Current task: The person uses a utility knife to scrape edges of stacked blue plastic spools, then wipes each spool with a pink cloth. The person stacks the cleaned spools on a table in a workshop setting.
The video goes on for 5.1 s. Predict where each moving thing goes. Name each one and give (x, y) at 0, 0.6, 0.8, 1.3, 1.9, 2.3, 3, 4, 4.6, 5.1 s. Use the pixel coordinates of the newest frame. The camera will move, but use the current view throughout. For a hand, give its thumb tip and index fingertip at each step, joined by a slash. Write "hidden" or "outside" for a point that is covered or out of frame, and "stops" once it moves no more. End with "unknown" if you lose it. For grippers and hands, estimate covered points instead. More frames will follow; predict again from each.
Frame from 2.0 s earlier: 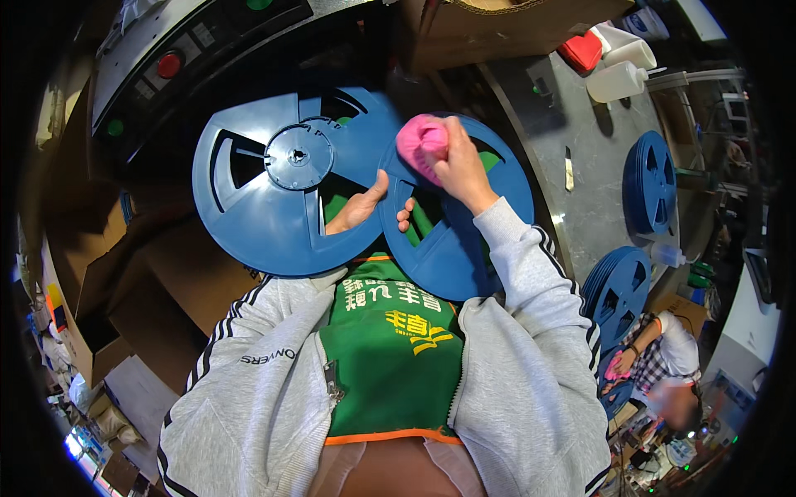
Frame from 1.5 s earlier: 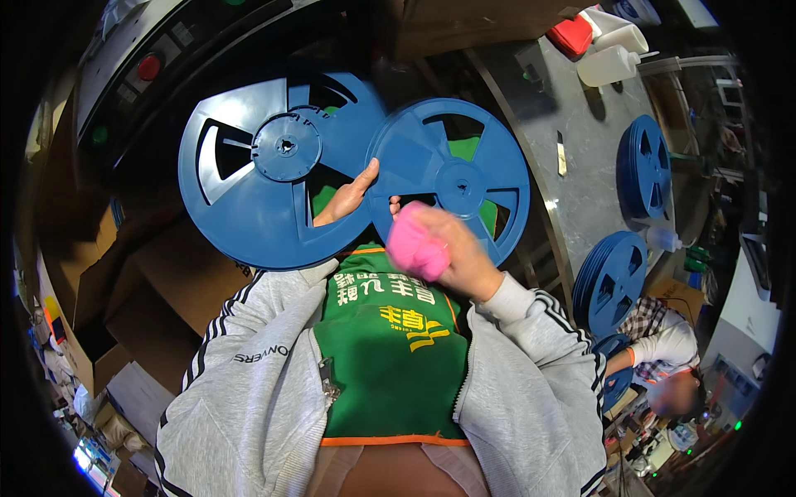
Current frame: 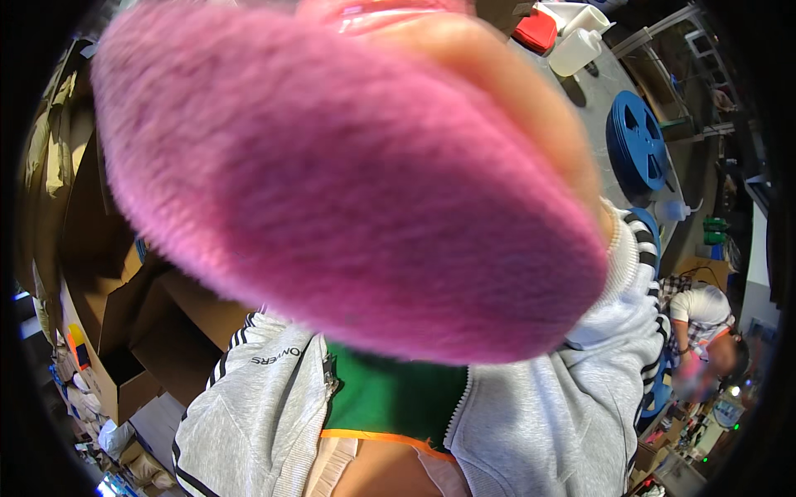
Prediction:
pink cloth pad: (342, 186) (275, 307) (265, 295) (465, 183) (466, 256) (479, 199) (474, 165) (427, 231) (512, 219) (542, 155)
left hand: (374, 187)/(394, 191) (375, 190)/(394, 190) (378, 189)/(396, 190) (381, 196)/(398, 195) (377, 200)/(394, 201) (375, 206)/(393, 205) (378, 207)/(395, 206) (377, 198)/(391, 207) (372, 193)/(388, 204) (368, 196)/(387, 206)
right hand: (395, 125)/(364, 126) (335, 217)/(356, 224) (201, 239)/(263, 255) (458, 189)/(473, 174) (470, 264)/(474, 250) (483, 200)/(496, 183) (460, 174)/(470, 155) (436, 236)/(440, 218) (502, 218)/(519, 206) (543, 150)/(544, 149)

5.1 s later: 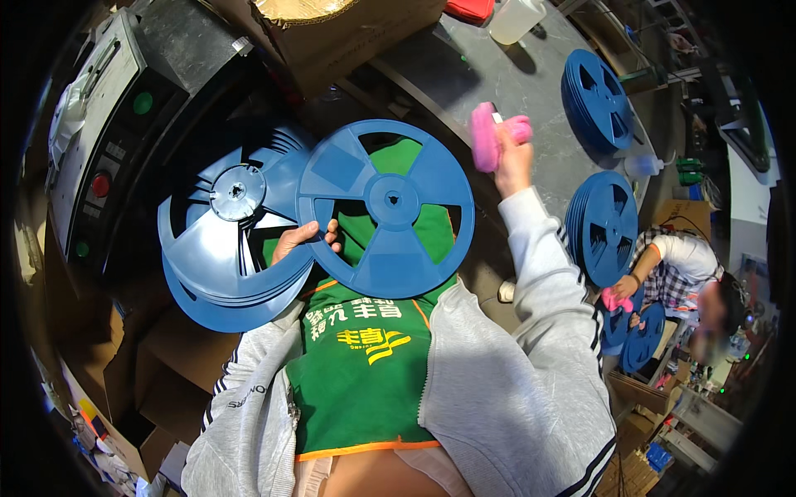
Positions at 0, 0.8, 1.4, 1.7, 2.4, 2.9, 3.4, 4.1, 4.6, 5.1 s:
pink cloth pad: (493, 135) (524, 122) stops
stack of blue plastic spools: (240, 217) (218, 201) (362, 177) (400, 166) (418, 183) (415, 181) (424, 177) (419, 193) (437, 196) (410, 213)
left hand: (311, 222)/(333, 227) (310, 230)/(312, 223) (293, 164)/(293, 145) (301, 125)/(294, 88) (302, 189)/(318, 150) (299, 189)/(312, 168) (313, 209)/(318, 191) (318, 233)/(323, 228) (350, 178)/(331, 212) (325, 192)/(318, 216)
right hand: (493, 130)/(494, 128) (478, 206)/(469, 206) (457, 226)/(447, 215) (481, 227)/(449, 219) (519, 219)/(484, 206) (509, 219)/(470, 202) (517, 216)/(487, 200) (505, 226)/(472, 205) (544, 236)/(500, 208) (526, 233)/(481, 211)

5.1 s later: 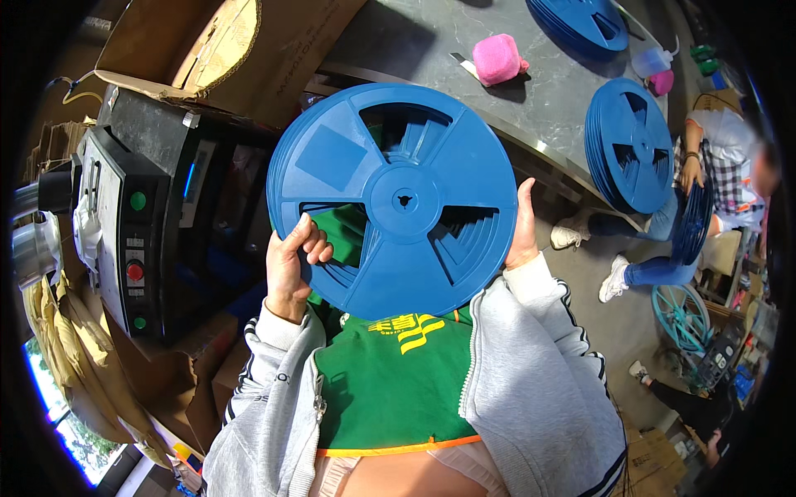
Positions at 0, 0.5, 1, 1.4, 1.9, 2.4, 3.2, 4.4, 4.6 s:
stack of blue plastic spools: (396, 200) (393, 200) (386, 199) (353, 191) (366, 176) (402, 188) (383, 180) (369, 173) (369, 174)
left hand: (303, 212)/(306, 235) (305, 217)/(304, 243) (304, 223)/(302, 241) (296, 219)/(288, 237) (308, 205)/(301, 223) (337, 197)/(326, 210) (321, 197)/(310, 211) (313, 186)/(299, 202) (314, 186)/(300, 201)
right hand: (535, 178)/(482, 170) (538, 176)/(482, 169) (550, 189)/(503, 146) (398, 247)/(439, 156) (457, 251)/(477, 206) (546, 364)/(547, 353) (493, 323)/(492, 325) unknown

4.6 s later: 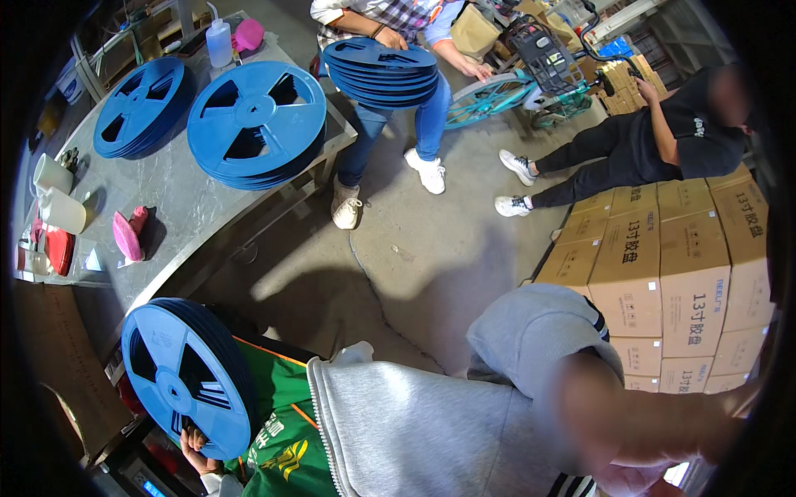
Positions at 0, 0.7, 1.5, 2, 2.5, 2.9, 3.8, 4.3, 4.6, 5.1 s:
stack of blue plastic spools: (189, 380) (187, 377) (180, 366) (180, 366) (182, 367) (184, 359) (181, 349) stops
left hand: (180, 425)/(188, 441) (176, 423)/(183, 441) (168, 406)/(172, 425) (168, 409)/(173, 429) (167, 410)/(172, 428) (169, 403)/(174, 423) (167, 393)/(173, 412) stops

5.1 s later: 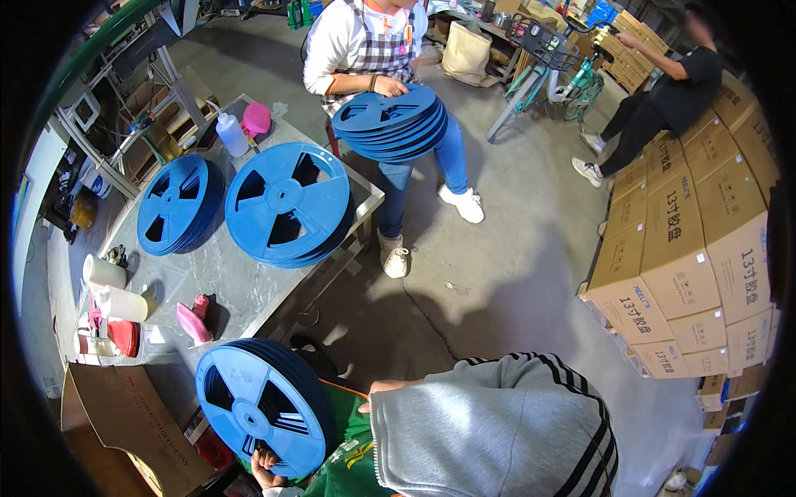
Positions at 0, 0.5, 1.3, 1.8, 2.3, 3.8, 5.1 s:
stack of blue plastic spools: (262, 409) (262, 408) (262, 410) outside outside outside hidden
left hand: (250, 449)/(256, 464) (251, 448)/(257, 463) (254, 457)/(258, 468) outside unknown
right hand: (365, 409)/(393, 407) (364, 416)/(382, 413) (381, 378)/(400, 381) (314, 355)/(333, 350) (277, 448)/(284, 437) (298, 432)/(307, 424) (283, 257)/(282, 229)

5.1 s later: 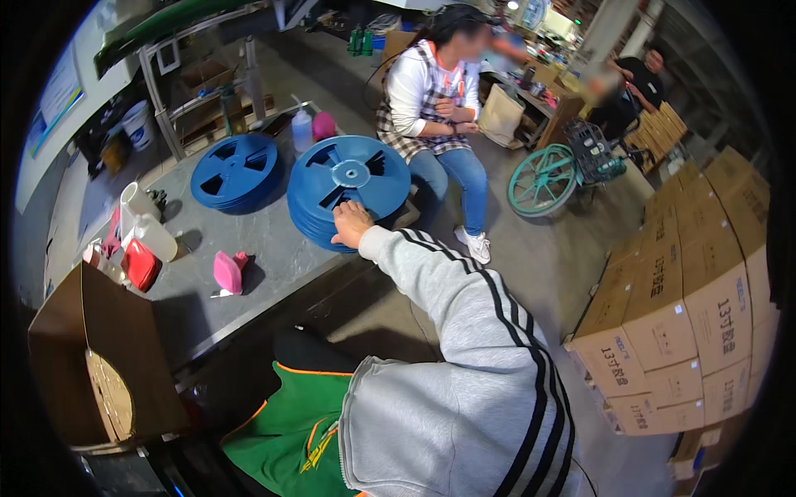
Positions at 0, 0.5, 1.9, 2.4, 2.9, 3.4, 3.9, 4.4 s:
stack of blue plastic spools: (350, 179) (350, 179) (346, 178) (339, 142) (291, 354) (229, 385) hidden hidden
right hand: (333, 240)/(339, 217) (335, 250)/(343, 222) (330, 217)/(332, 213) (346, 198)/(348, 201) (370, 376)/(374, 373) (318, 370)/(325, 372) outside (234, 466)/(226, 478)

